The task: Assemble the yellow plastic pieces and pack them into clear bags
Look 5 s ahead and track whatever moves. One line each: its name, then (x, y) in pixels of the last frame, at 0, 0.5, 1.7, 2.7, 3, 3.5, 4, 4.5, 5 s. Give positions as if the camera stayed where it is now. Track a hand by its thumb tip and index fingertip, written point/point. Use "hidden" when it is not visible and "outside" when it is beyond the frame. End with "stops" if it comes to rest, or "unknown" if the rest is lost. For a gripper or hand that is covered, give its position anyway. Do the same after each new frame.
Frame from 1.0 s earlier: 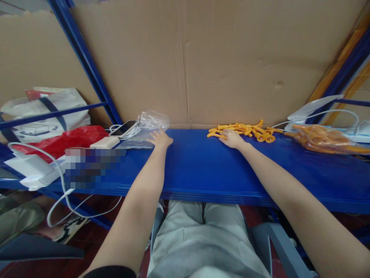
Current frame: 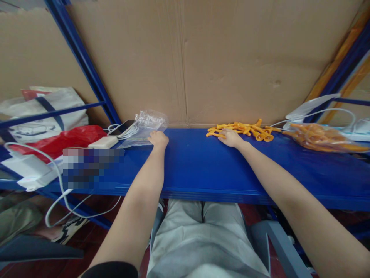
clear plastic bag with printed header: (160, 123) (180, 110) (193, 136) (190, 136) (189, 137) (188, 137) stops
yellow plastic horn-shaped piece: hidden hidden (224, 133) (217, 127) (219, 138) (220, 136) (216, 137) (215, 136) (212, 135)
right hand: (218, 137)/(217, 134) (218, 137)/(217, 134) (222, 136)/(224, 133) (216, 127)/(220, 131) (220, 137)/(221, 138) (222, 136)/(223, 138) (219, 136)/(221, 139) (216, 136)/(217, 137) (209, 137)/(210, 137)

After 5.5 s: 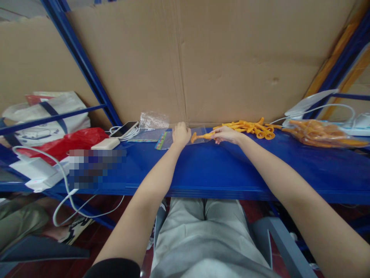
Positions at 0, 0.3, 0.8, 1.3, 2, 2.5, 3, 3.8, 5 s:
clear plastic bag with printed header: (185, 138) (182, 137) (184, 138) (189, 140) (200, 138) (201, 137) (200, 138) (198, 140) (194, 138)
yellow plastic horn-shaped piece: (203, 137) (202, 136) (201, 137) (201, 136) (198, 140) (194, 141) (192, 143) (194, 145) (189, 143)
left hand: (186, 129)/(186, 128) (171, 135)/(163, 130) (168, 134)/(161, 131) (172, 135)/(172, 130) (185, 135)/(186, 127) (186, 134)/(185, 128) (186, 134)/(185, 131) (195, 136)/(196, 134) (184, 134)/(182, 135)
right hand: (207, 139)/(208, 137) (206, 137)/(208, 136) (206, 138)/(207, 136) (209, 137)/(209, 137) (205, 142)/(204, 141) (205, 146)/(205, 144) (204, 146)/(203, 145) (205, 145)/(202, 143) (225, 132)/(228, 132)

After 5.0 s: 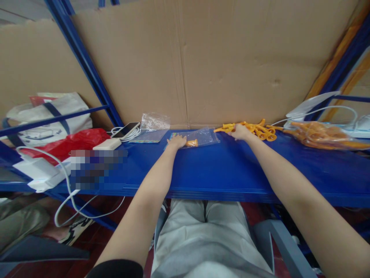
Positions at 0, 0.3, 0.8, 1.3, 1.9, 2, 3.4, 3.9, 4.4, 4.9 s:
clear plastic bag with printed header: (195, 139) (195, 139) (195, 139) (204, 143) (206, 143) (207, 143) (201, 139) (200, 140) (201, 141) (202, 142)
yellow plastic horn-shaped piece: (225, 130) (227, 120) (216, 132) (205, 138) (205, 137) (204, 137) (195, 136) stops
yellow plastic horn-shaped piece: hidden hidden hidden hidden hidden hidden (235, 133) (233, 134) (229, 123) (215, 136)
left hand: (185, 135)/(182, 136) (185, 135)/(182, 136) (186, 135)/(183, 135) (196, 135)/(196, 134) (199, 137)/(198, 133) (198, 137)/(197, 134) (190, 136)/(189, 133) (189, 136)/(189, 133) unknown
right hand: (226, 133)/(229, 134) (235, 118)/(234, 115) (221, 128)/(222, 126) (206, 141)/(209, 141) (206, 139)/(211, 141) (207, 138)/(209, 138) (236, 136)/(230, 133) (238, 136)/(236, 134) (232, 126)/(230, 125) (220, 136)/(218, 135)

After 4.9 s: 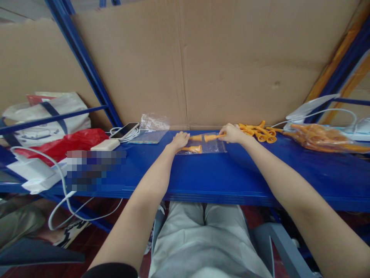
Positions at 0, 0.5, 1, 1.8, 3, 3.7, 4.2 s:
yellow plastic horn-shaped piece: (215, 137) (212, 136) (207, 140) (204, 139) stops
left hand: (188, 134)/(188, 138) (190, 134)/(189, 140) (190, 134)/(190, 135) (190, 131)/(193, 132) (194, 138)/(195, 141) (198, 141)/(198, 143) (198, 138)/(199, 142)
right hand: (220, 137)/(218, 137) (217, 138)/(216, 138) (210, 141)/(212, 142) (212, 137)/(213, 136) (205, 147)/(206, 138) (206, 143)/(207, 146) (201, 145)/(201, 146)

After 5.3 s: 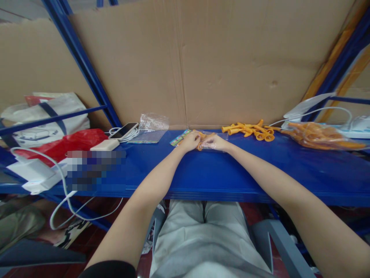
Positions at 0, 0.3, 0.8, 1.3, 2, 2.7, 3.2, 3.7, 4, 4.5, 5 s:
yellow plastic horn-shaped piece: hidden hidden hidden (235, 131) (230, 138) (215, 138) (208, 142) (202, 140) stops
left hand: (199, 137)/(201, 141) (198, 138)/(202, 140) (199, 138)/(202, 139) (199, 138)/(202, 138) (199, 138)/(202, 137) (189, 131)/(190, 134) unknown
right hand: (199, 146)/(200, 147) (200, 146)/(199, 147) (211, 134)/(208, 135) (232, 135)/(232, 128) (227, 142)/(224, 139) (212, 140)/(209, 138) (220, 142)/(217, 142) (212, 139)/(212, 141) (214, 140)/(211, 139) (238, 134)/(238, 128) unknown

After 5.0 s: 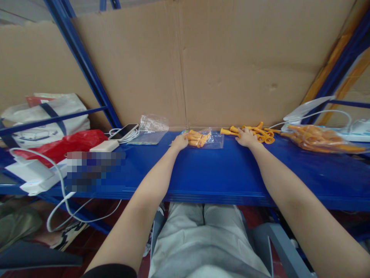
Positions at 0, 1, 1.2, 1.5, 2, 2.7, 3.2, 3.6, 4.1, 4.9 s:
clear plastic bag with printed header: (200, 139) (204, 139) (207, 141) (207, 141) (206, 142) (203, 142) (203, 142) (204, 144) (206, 150) (203, 152)
yellow plastic horn-shaped piece: (227, 133) (214, 138) (211, 140) (212, 141) (210, 141) (204, 143) (203, 142) hidden hidden hidden
left hand: (188, 137)/(190, 134) (187, 137)/(189, 134) (191, 135)/(194, 135) (195, 135)/(196, 133) (200, 135)/(203, 135) (199, 138)/(202, 137) (199, 136)/(199, 136) (193, 129)/(194, 132) (188, 135)/(190, 136) (189, 139)/(188, 138)

